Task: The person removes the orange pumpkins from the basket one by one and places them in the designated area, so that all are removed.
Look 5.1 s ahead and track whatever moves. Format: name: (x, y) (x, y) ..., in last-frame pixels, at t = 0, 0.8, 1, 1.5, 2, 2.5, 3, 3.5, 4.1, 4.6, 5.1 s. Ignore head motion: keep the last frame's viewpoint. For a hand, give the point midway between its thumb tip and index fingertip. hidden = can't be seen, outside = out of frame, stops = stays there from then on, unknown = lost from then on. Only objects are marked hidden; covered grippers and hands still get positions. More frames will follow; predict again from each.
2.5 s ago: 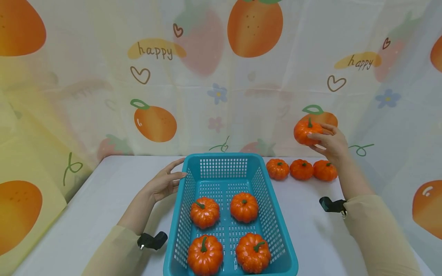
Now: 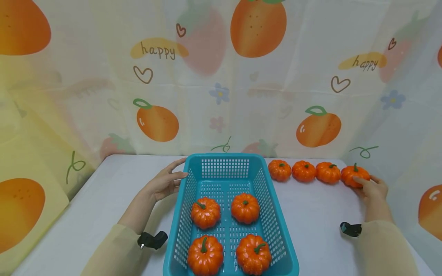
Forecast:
right hand: (356, 174) (356, 174) (357, 174) (362, 172) (348, 141) (312, 117) (265, 117) (222, 147) (198, 169) (193, 184) (195, 195)

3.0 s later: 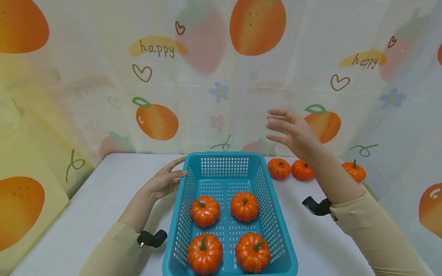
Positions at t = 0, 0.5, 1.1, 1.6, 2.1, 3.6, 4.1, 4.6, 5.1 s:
small orange pumpkin: (205, 212) (205, 212) (205, 212) (205, 212) (205, 212) (206, 214) (203, 203) (214, 172) (244, 158)
right hand: (265, 116) (221, 146) (197, 168) (192, 182) (195, 194) (202, 209) (198, 198) (210, 168) (242, 155)

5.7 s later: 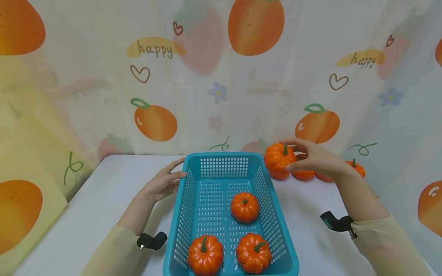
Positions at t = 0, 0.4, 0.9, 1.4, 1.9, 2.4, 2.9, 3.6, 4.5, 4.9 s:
small orange pumpkin: (280, 159) (290, 171) (285, 187) (286, 191) stops
right hand: (278, 156) (286, 166) (283, 182) (282, 186) (281, 188) (281, 188) (286, 176) (265, 169) (234, 195) (230, 203)

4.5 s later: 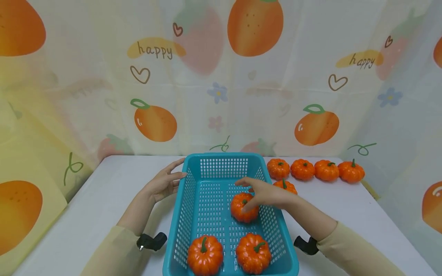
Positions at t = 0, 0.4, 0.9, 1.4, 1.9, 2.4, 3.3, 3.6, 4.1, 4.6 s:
small orange pumpkin: (244, 208) (242, 208) (238, 210) (235, 210) (233, 203) (242, 193) (268, 183) (280, 180) (299, 179) (315, 180)
right hand: (234, 195) (230, 203) (230, 209) (228, 208) (229, 199) (237, 190) (265, 178) (278, 177) (297, 174) (312, 176)

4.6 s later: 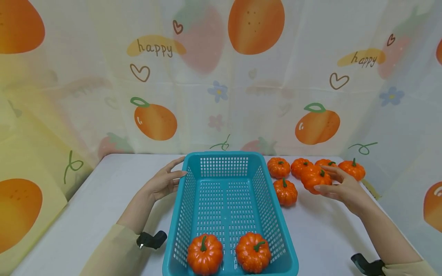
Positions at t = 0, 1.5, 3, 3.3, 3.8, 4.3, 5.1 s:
small orange pumpkin: (316, 179) (314, 192) stops
right hand: (312, 176) (310, 187) (309, 173) (295, 173) (263, 195) (243, 224) (248, 254)

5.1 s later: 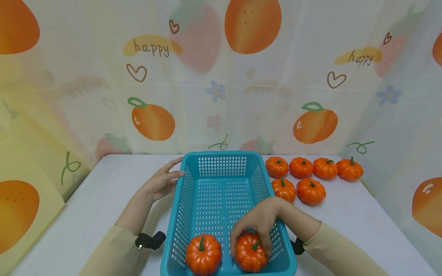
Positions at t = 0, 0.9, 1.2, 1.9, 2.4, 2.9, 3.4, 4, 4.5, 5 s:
small orange pumpkin: (251, 252) (248, 234) (253, 222) (276, 196) (298, 180) (328, 174) (341, 181) (341, 192) stops
right hand: (246, 253) (241, 230) (246, 216) (269, 188) (294, 173) (324, 167) (339, 173) (336, 186) stops

